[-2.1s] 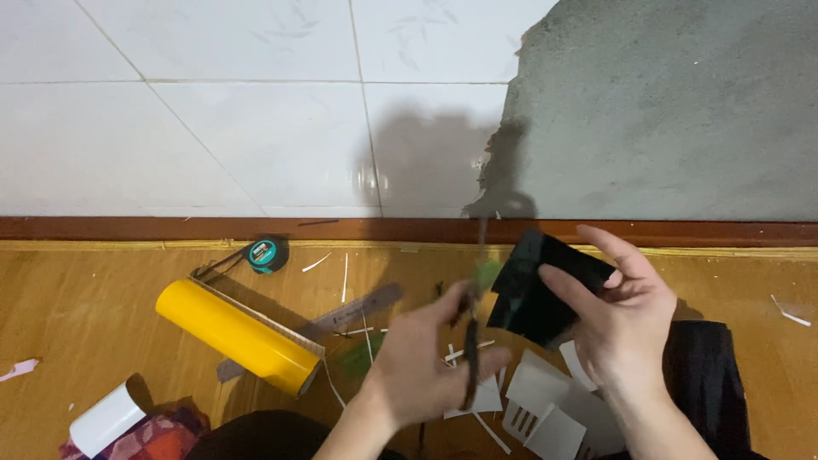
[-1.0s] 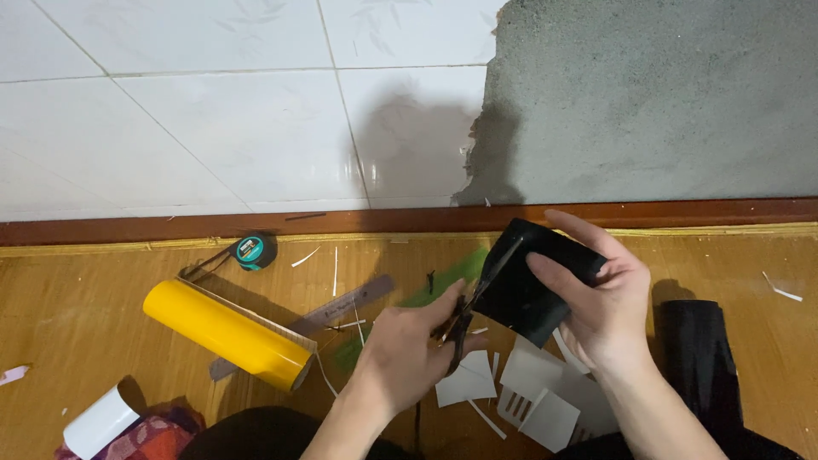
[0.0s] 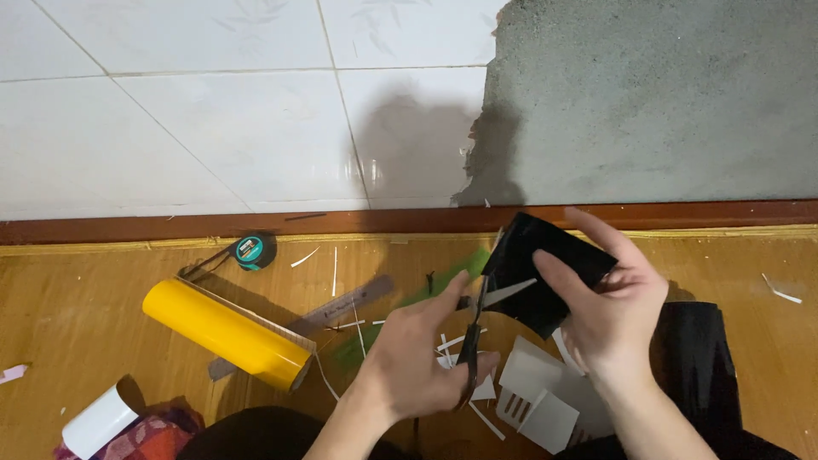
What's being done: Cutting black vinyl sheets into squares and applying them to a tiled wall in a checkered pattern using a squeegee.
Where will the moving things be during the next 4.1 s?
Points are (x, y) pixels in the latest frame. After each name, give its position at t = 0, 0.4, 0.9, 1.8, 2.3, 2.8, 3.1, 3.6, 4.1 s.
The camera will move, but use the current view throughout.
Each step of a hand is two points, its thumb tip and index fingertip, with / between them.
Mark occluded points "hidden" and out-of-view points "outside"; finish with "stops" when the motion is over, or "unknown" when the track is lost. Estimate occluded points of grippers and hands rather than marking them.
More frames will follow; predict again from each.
black-handled scissors: (479, 307) (466, 292) (472, 288) (473, 290) (456, 299) (397, 266) (380, 274) (386, 274) (413, 282)
black vinyl square: (543, 273) (524, 287) (525, 285) (524, 283) (518, 297) (503, 331) (509, 330) (532, 261) (533, 237)
left hand: (490, 362)/(464, 279) (484, 350)/(455, 270) (480, 346)/(456, 273) (485, 348)/(463, 276) (465, 339)/(462, 271) (450, 323)/(441, 274) (440, 315)/(426, 278) (436, 329)/(430, 268) (451, 331)/(438, 294)
right hand: (547, 265)/(568, 216) (523, 279)/(541, 229) (522, 278)/(540, 230) (525, 278)/(548, 229) (522, 284)/(541, 235) (497, 318)/(502, 248) (501, 316)/(504, 250) (558, 294)/(551, 290) (548, 315)/(541, 269)

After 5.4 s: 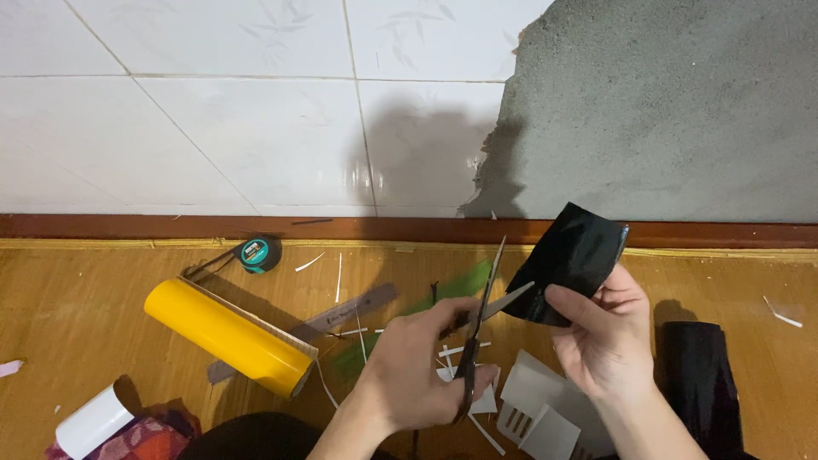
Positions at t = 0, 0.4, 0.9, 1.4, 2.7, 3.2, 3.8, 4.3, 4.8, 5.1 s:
black-handled scissors: (478, 322) (480, 320) (482, 315) (481, 315) (478, 310) (478, 311) (470, 310) (477, 308) (474, 304) (471, 305)
black vinyl square: (567, 264) (557, 268) (555, 268) (555, 268) (547, 274) (545, 273) (549, 272) (538, 280) stops
left hand: (490, 380)/(478, 311) (486, 380)/(478, 310) (486, 366)/(482, 304) (484, 358)/(479, 300) (485, 371)/(469, 285) (487, 368)/(469, 285) (490, 378)/(466, 285) (489, 374)/(465, 284) (480, 355)/(460, 275) (488, 360)/(467, 279)
right hand: (557, 296)/(566, 269) (547, 299)/(553, 271) (544, 298)/(551, 273) (544, 297)/(550, 272) (537, 303)/(546, 276) (534, 300)/(541, 278) (541, 302)/(547, 274) (527, 308)/(535, 279) (521, 305)/(531, 278) (519, 305)/(528, 272)

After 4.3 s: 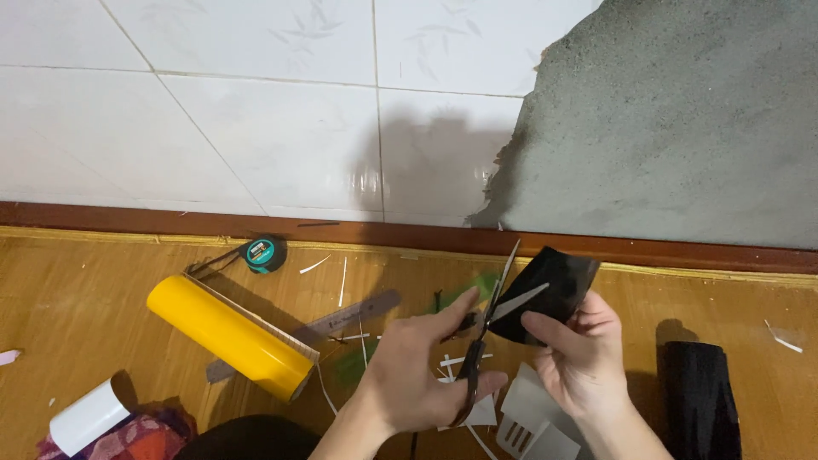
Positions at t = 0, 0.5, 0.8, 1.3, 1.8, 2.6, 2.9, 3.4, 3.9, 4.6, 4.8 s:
black-handled scissors: (486, 321) (482, 316) (480, 317) (402, 288) (450, 333) (477, 339) (476, 333) (475, 325) (472, 327) (398, 281) (394, 288)
black vinyl square: (546, 295) (540, 294) (541, 291) (500, 308) (501, 328) (573, 295) (539, 311) (528, 313) (523, 315) (485, 345) (488, 348)
left hand: (497, 388)/(474, 296) (487, 368)/(469, 286) (496, 374)/(476, 290) (453, 332)/(439, 282) (450, 339)/(448, 309) (472, 401)/(468, 352) (480, 384)/(473, 335) (479, 370)/(468, 297) (467, 363)/(469, 297) (444, 328)/(436, 282) (433, 320)/(424, 288)
right hand: (534, 322)/(543, 293) (528, 319)/(539, 293) (526, 319)/(536, 286) (502, 336)/(504, 301) (503, 330)/(499, 307) (568, 304)/(575, 303) (538, 316)/(545, 305) (526, 319)/(529, 304) (521, 318)/(517, 301) (482, 341)/(479, 328) (483, 346)/(480, 332)

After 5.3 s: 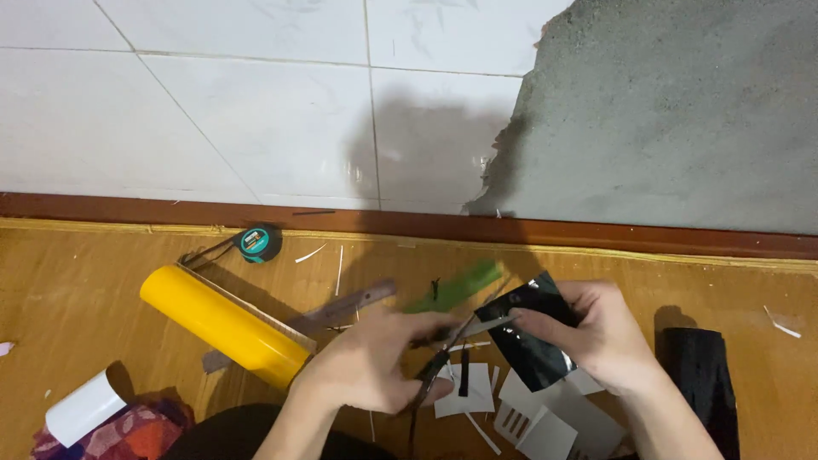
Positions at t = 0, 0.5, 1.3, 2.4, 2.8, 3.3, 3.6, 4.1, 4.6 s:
black-handled scissors: (454, 339) (457, 339) (450, 330) (401, 270) (419, 276) (476, 328) (484, 320) (478, 309) (479, 312)
black vinyl square: (530, 331) (530, 328) (534, 322) (487, 291) (491, 315) (580, 268) (563, 275) stops
left hand: (440, 390)/(454, 330) (442, 390)/(458, 337) (441, 386)/(451, 324) (444, 314)/(434, 282) (458, 334)/(449, 296) (490, 386)/(480, 326) (502, 376)/(488, 321) (494, 356)/(479, 317) (493, 363)/(483, 323)
right hand: (519, 319)/(515, 321) (521, 321)/(516, 321) (523, 315)/(524, 323) (464, 348)/(490, 297) (510, 330)/(499, 270) (591, 280)/(584, 267) (569, 284)/(562, 272) (566, 284)/(547, 275) (567, 281)/(552, 267)

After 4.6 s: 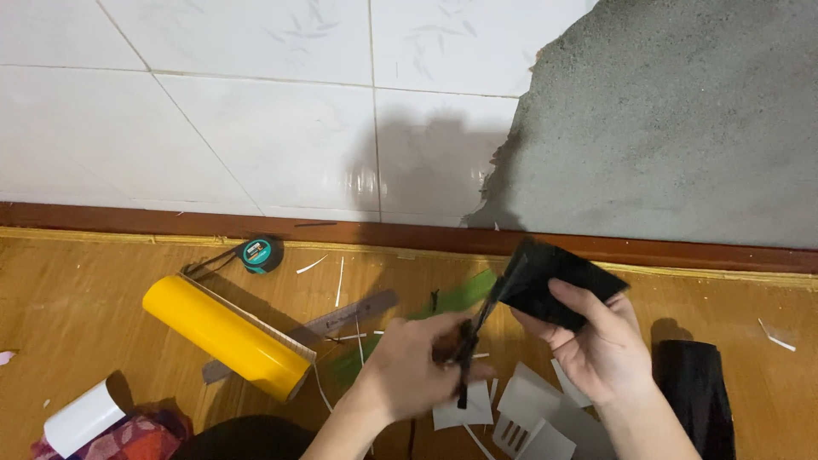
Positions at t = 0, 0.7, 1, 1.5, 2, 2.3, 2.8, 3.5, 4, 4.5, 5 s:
black-handled scissors: (478, 323) (409, 272) (383, 272) (378, 299) (407, 313) (421, 352) (429, 338) (426, 335) (425, 335) (394, 329) hidden
black vinyl square: (557, 284) (525, 323) (508, 330) (491, 346) (513, 318) (522, 322) (519, 321) (515, 320) (517, 323) (528, 316) (482, 286)
left hand: (491, 374)/(482, 334) (447, 319)/(454, 290) (442, 316)/(432, 286) (439, 326)/(420, 290) (430, 354)/(429, 310) (404, 409)/(421, 351) (419, 389)/(432, 334) (420, 378)/(430, 335) (418, 378)/(429, 344) (393, 371)/(368, 321) (433, 307)/(450, 261)
right hand: (564, 294)/(550, 279) (534, 340)/(536, 336) (505, 348)/(509, 316) (514, 344)/(498, 297) (535, 327)/(530, 283) (546, 331)/(542, 278) (539, 329)/(537, 281) (537, 328)/(530, 282) (537, 328)/(527, 282) (549, 318)/(538, 271) (494, 301)/(475, 269)

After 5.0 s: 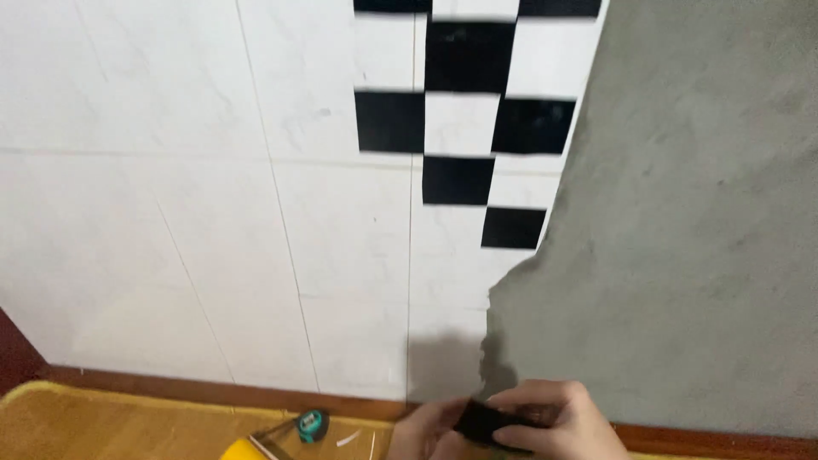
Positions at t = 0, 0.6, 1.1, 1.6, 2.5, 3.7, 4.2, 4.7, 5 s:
black vinyl square: (493, 424) (405, 222) (406, 211) (406, 205) (408, 205) (405, 207) (400, 198) stops
white slotted plastic squeegee: outside outside outside outside outside outside outside (464, 387) (376, 251)
left hand: (460, 439)/(471, 407) (394, 219)/(388, 210) (397, 206)/(388, 198) (400, 201)/(389, 193) (393, 227)/(376, 210) outside outside unknown
right hand: (502, 435)/(487, 411) (467, 259)/(466, 240) (441, 224)/(438, 214) (437, 228)/(431, 215) (432, 234)/(417, 212) (427, 234)/(417, 203) (423, 232)/(411, 205) (430, 234)/(424, 200) (437, 228)/(426, 202)

